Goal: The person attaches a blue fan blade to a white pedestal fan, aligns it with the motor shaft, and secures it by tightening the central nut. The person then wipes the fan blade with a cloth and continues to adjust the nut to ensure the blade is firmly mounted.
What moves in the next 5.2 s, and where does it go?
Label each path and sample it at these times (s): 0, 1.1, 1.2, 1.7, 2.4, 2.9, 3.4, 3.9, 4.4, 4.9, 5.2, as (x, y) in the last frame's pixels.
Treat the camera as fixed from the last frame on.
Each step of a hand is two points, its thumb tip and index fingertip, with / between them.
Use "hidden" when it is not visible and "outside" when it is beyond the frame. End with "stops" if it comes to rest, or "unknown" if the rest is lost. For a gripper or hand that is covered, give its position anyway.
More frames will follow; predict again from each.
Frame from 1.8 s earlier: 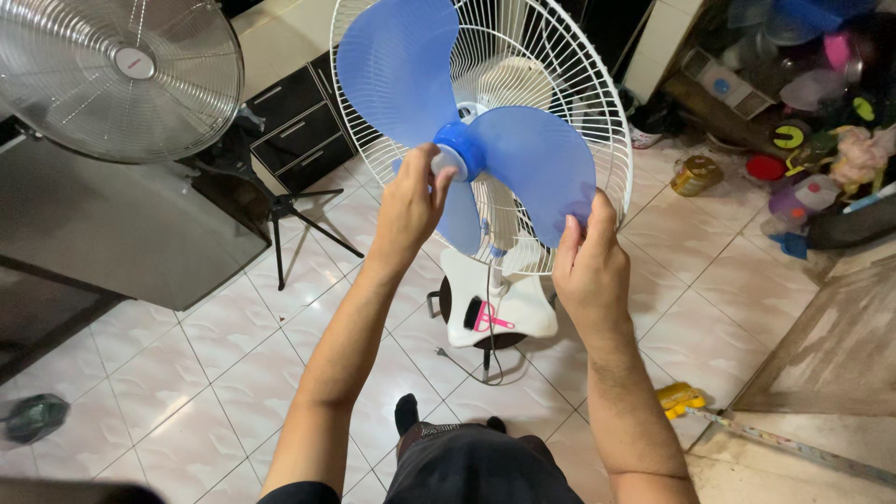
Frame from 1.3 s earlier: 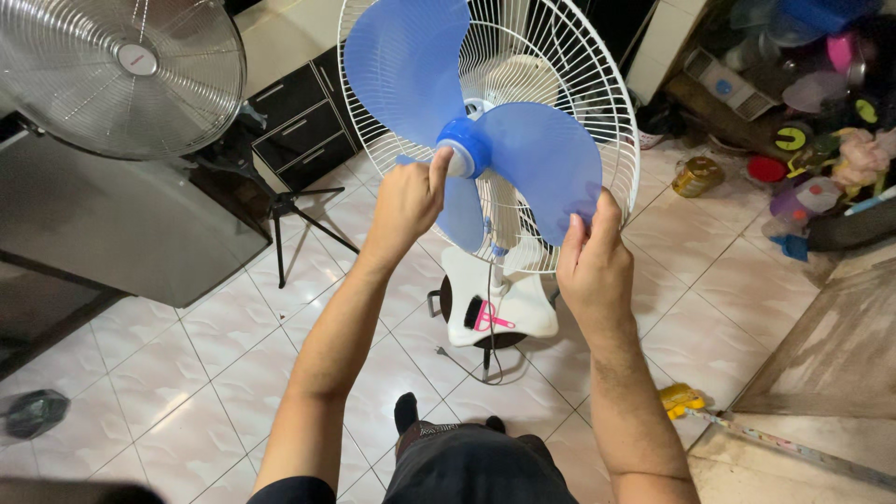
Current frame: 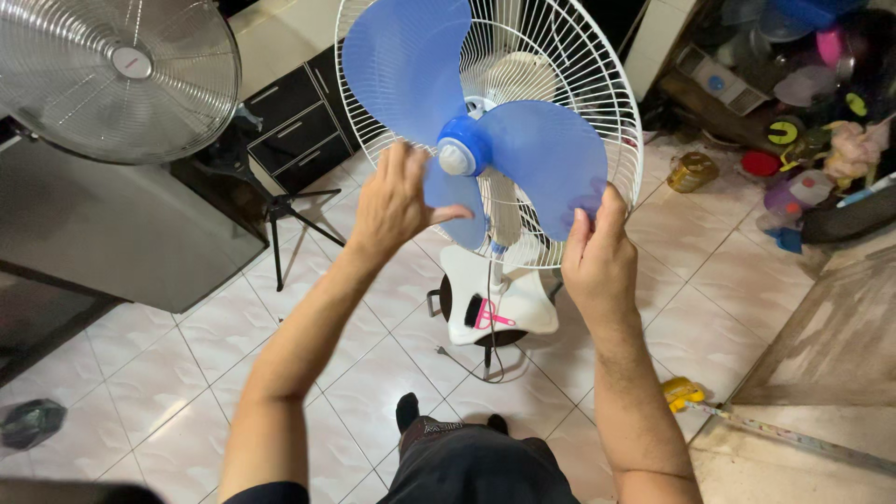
blue three-wing fan blade: (468, 140) (470, 137) (467, 140) (464, 140) (456, 143) (447, 148) (478, 149) (449, 149) (451, 150) (455, 143) (455, 143)
left hand: (463, 208)/(430, 153) (437, 145)/(444, 170) (432, 149)/(434, 165) (438, 181)/(460, 150) (460, 175)/(423, 164) (460, 185)/(427, 172) (460, 185)/(425, 167) (457, 188)/(435, 167) (429, 205)/(438, 177) (437, 173)/(444, 163) (448, 145)/(443, 172)
right hand: (579, 214)/(602, 182) (586, 215)/(612, 186) (586, 216)/(611, 188) (580, 210)/(623, 163) (561, 240)/(574, 229) (587, 162)/(583, 112) (513, 270)/(527, 263) (585, 185)/(595, 169) (588, 200)/(599, 184) (581, 205)/(594, 190) (582, 207)/(596, 191)

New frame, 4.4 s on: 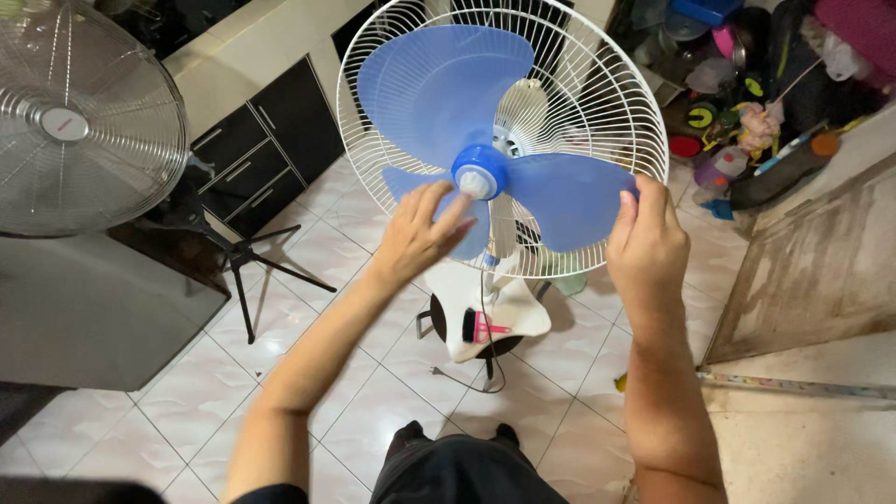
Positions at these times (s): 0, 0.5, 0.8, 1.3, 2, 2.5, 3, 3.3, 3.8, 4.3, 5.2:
left hand: (459, 222)/(469, 193) (463, 189)/(472, 179) (469, 161)/(463, 188) (457, 187)/(446, 180) (486, 195)/(465, 168) (487, 185)/(454, 189) (487, 189)/(459, 175) (474, 170)/(462, 200) (445, 198)/(465, 181) (476, 216)/(450, 226) (481, 178)/(438, 173)
right hand: (625, 194)/(634, 179) (617, 200)/(627, 185) (617, 202)/(629, 185) (561, 277)/(587, 241) (562, 254)/(581, 230) (528, 245)/(540, 226) (522, 244)/(530, 235) (537, 243)/(543, 229) (544, 233)/(548, 221) (546, 235)/(550, 222) (538, 233)/(542, 225)

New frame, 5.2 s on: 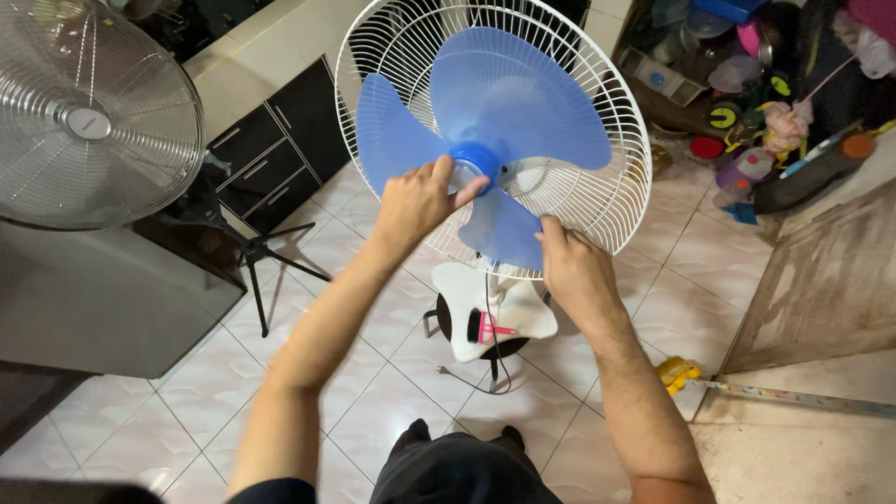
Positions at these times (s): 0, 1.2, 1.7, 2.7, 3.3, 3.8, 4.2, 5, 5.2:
left hand: (484, 180)/(442, 174) (473, 204)/(451, 177) (470, 173)/(453, 197) (486, 191)/(449, 190) (481, 204)/(451, 171) (486, 194)/(449, 190) (474, 195)/(458, 180) (477, 176)/(451, 196) (485, 195)/(447, 191)
right hand: (540, 236)/(543, 228) (494, 284)/(496, 277) (464, 253)/(466, 251) (486, 277)/(488, 276) (491, 259)/(495, 253) (560, 249)/(557, 233) (565, 164)/(564, 147) (451, 276)/(460, 265) (500, 249)/(500, 240)

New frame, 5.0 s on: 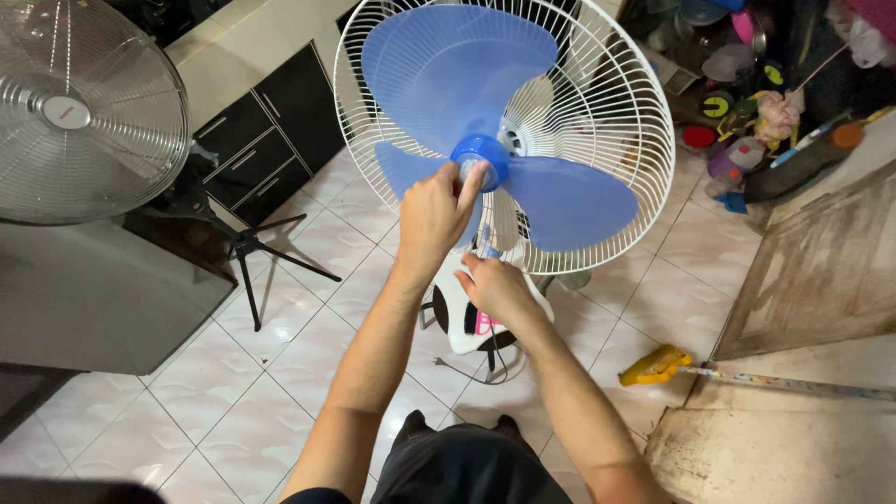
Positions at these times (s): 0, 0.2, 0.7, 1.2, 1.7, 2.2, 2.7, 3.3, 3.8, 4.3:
blue three-wing fan blade: (482, 155) (482, 157) (490, 158) (482, 154) (481, 154) (485, 163) (512, 153) stops
white central fan nut: (473, 171) (475, 174) (483, 176) (473, 170) (474, 171) (477, 180) (512, 170) (516, 173) stops
white pedestal fan: (493, 232) (493, 232) (493, 232) (493, 232) (493, 232) (554, 242) (541, 241) (627, 278) stops
left hand: (485, 169)/(458, 189) (493, 189)/(454, 184) (494, 190)/(459, 177) (487, 191)/(452, 184) (494, 189)/(455, 183) (455, 189)/(468, 173) (499, 192)/(504, 163) (520, 193)/(503, 166) (505, 197)/(536, 164) (518, 198)/(502, 168)
right hand: (455, 271)/(465, 259) (511, 244)/(511, 236) (534, 228)/(537, 221) (456, 250)/(463, 239) (635, 240)/(627, 227) (635, 253)/(642, 213) (665, 173)/(658, 150) (695, 174)/(722, 135) (562, 246)/(567, 213) (627, 244)/(630, 225)

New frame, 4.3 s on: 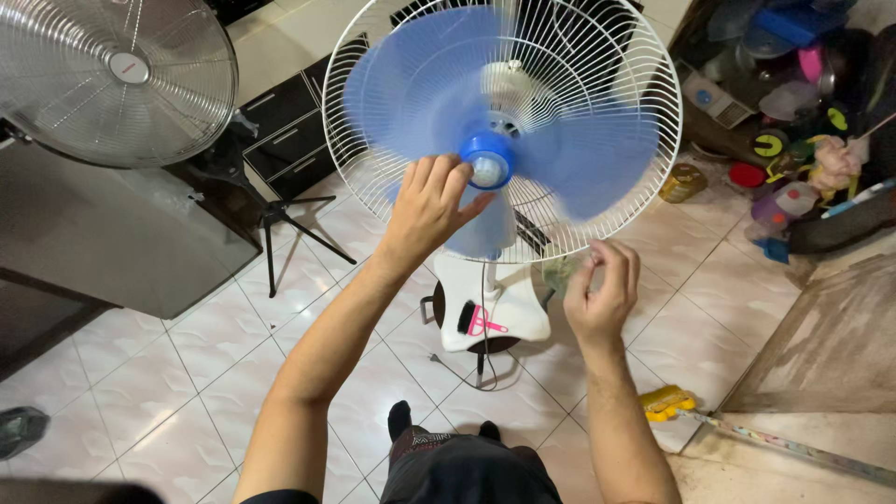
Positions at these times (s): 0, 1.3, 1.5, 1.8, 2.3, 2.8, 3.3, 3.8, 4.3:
blue three-wing fan blade: (487, 154) (491, 157) (486, 156) (486, 153) (475, 161) (480, 159) (505, 151) (515, 137) (483, 151)
left hand: (486, 196)/(469, 163) (498, 184)/(461, 177) (497, 181)/(460, 177) (496, 182)/(461, 173) (442, 190)/(410, 164) (492, 200)/(453, 183) (500, 181)/(473, 163) (503, 159)/(465, 160) (501, 155)/(467, 169)
right hand: (590, 258)/(594, 239) (577, 163)/(589, 160) (578, 187)/(581, 186) (528, 235)/(526, 229) (575, 200)/(586, 176) (508, 279)/(511, 253) (604, 164)/(628, 121) (600, 168)/(603, 159) (542, 247)/(540, 226)

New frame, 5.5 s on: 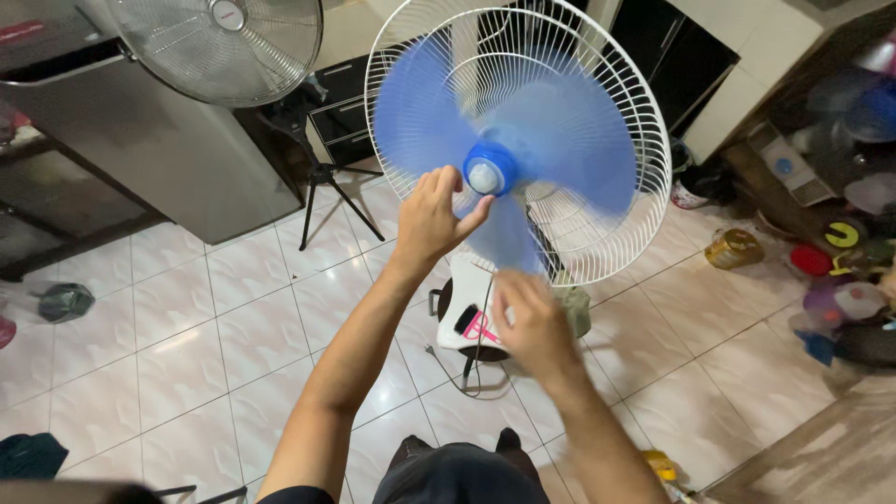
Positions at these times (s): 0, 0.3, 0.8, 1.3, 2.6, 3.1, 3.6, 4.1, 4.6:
left hand: (490, 199)/(455, 186) (508, 186)/(477, 168) (503, 188)/(469, 174) (496, 176)/(470, 188) (504, 180)/(476, 174) (500, 179)/(470, 183) (496, 192)/(469, 182) (477, 188)/(455, 182) (504, 175)/(475, 172)
right hand: (502, 295)/(501, 280) (546, 231)/(556, 197) (543, 208)/(549, 202) (542, 233)/(542, 220) (556, 203)/(558, 197) (544, 225)/(544, 216) (530, 226)/(530, 201) (569, 207)/(569, 187) (565, 208)/(581, 180)

